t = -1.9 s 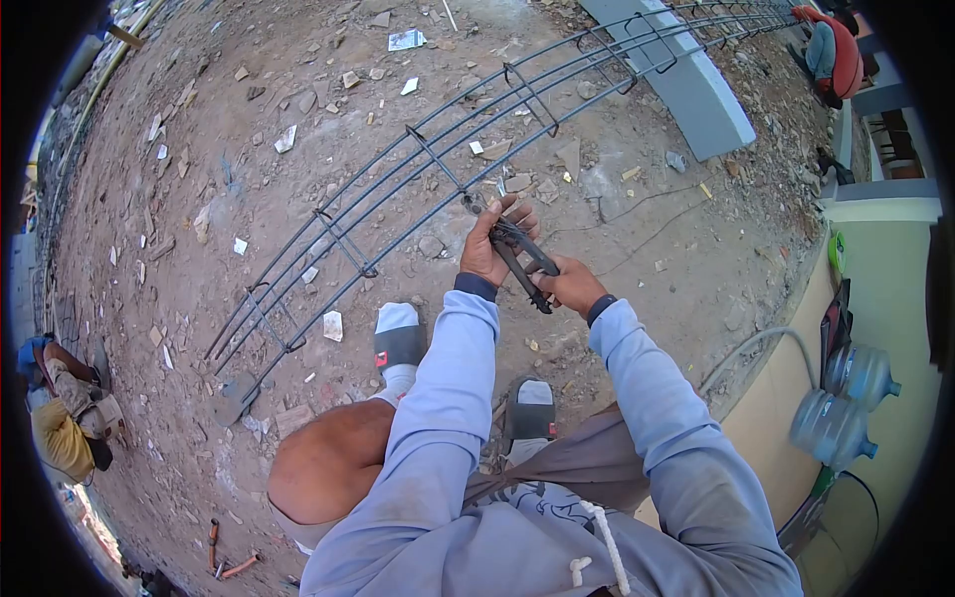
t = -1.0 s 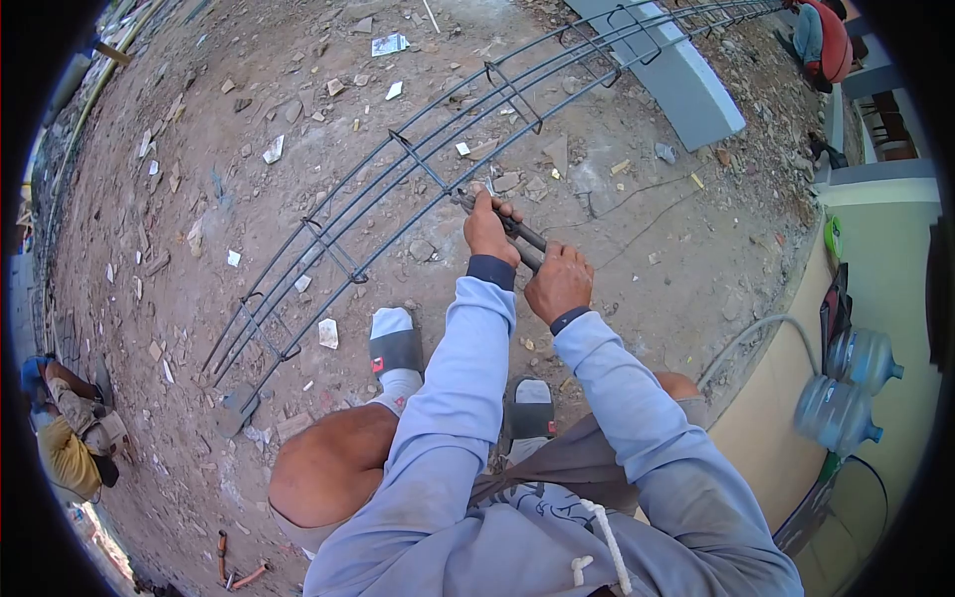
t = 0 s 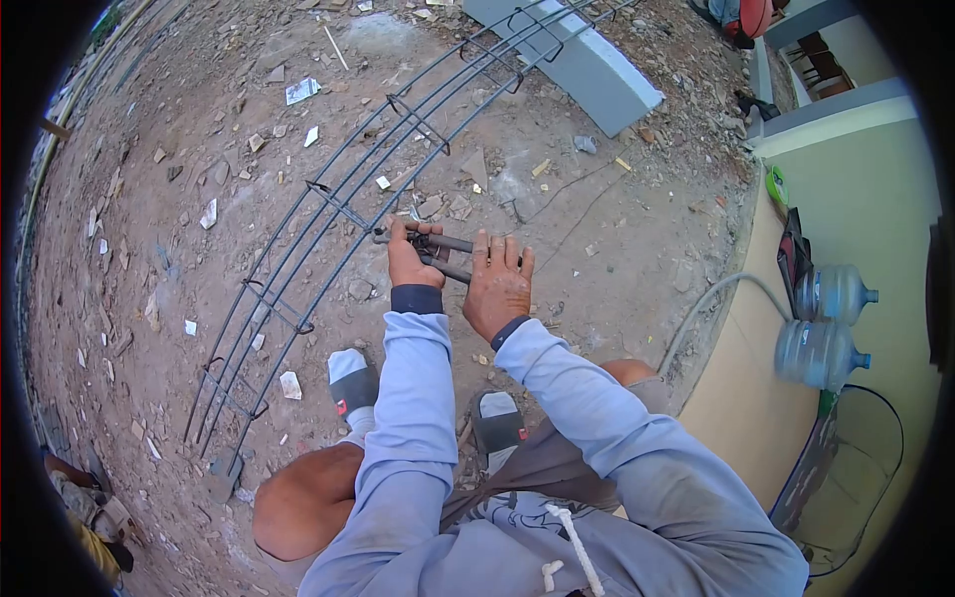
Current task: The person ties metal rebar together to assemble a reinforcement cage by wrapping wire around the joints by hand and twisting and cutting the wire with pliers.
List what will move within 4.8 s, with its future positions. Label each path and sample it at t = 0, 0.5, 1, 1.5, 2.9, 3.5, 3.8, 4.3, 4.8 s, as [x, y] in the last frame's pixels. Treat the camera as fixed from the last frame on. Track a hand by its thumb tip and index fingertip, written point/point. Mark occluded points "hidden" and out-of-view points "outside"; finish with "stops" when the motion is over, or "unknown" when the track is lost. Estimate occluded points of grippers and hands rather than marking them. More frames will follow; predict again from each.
dark metal pliers: [445, 254] [419, 268] [427, 287] [437, 259] [429, 282] [426, 287] stops
left hand: [391, 218]/[411, 225] [383, 227]/[413, 238] [387, 229]/[403, 241] [391, 214]/[409, 229] [379, 225]/[404, 227] [383, 230]/[403, 243] stops
right hand: [480, 276]/[488, 235] [448, 297]/[460, 297] [438, 308]/[457, 313] [462, 290]/[473, 269] [434, 308]/[439, 326] [431, 305]/[439, 321] [428, 304]/[435, 328] [434, 300]/[435, 332] [425, 317]/[430, 327]

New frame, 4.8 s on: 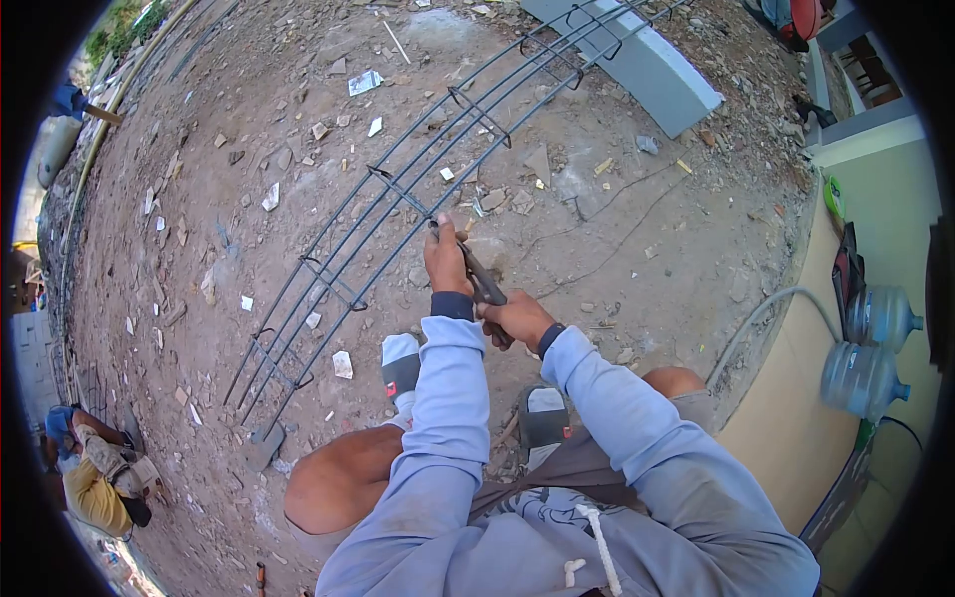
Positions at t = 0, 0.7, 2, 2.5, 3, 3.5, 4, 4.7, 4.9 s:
dark metal pliers: [480, 279] [475, 277] [548, 169] stops
long thin tie wire: [630, 228] [630, 228] [632, 232] [608, 219] [601, 216] [653, 204] [732, 200] [817, 111] [880, 97]
short piece of tie wire: hidden hidden [462, 267] [472, 258] [493, 260] [586, 193] [661, 133] [614, 122] [597, 103]
left hand: [442, 216]/[458, 229] [435, 240]/[446, 224] [463, 265]/[468, 269] [471, 257]/[476, 263] [491, 254]/[496, 262] [583, 186]/[590, 196] [658, 124]/[662, 136] [617, 118]/[624, 126] [595, 95]/[603, 104]
right hand: [482, 306]/[486, 316] [489, 308]/[478, 325] [605, 227]/[632, 246] [585, 228]/[582, 242] [569, 221]/[565, 229] [661, 176]/[661, 189] [753, 157]/[751, 169] [837, 71]/[837, 83] unknown

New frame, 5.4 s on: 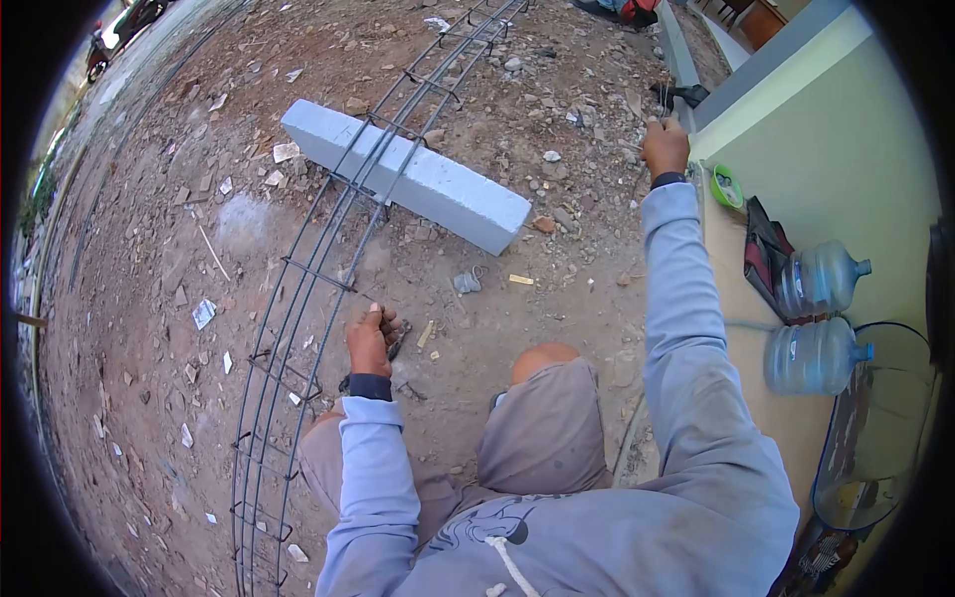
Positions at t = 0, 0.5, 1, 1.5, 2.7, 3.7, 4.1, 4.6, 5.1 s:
short piece of tie wire: [378, 307] [401, 317] [385, 322] [318, 389] [311, 388] stops
left hand: [374, 305]/[383, 309] [403, 315]/[411, 317] [379, 324]/[389, 318] [310, 389]/[318, 380] [304, 398]/[300, 397] [308, 394]/[294, 383] [305, 393]/[297, 385] [295, 404]/[301, 390] [303, 396]/[305, 397]
right hand: [650, 119]/[652, 131] [518, 228]/[524, 229] [417, 327]/[417, 326] [340, 394]/[336, 392] [320, 378]/[318, 380] [317, 383]/[317, 381] [316, 391]/[323, 387] stops

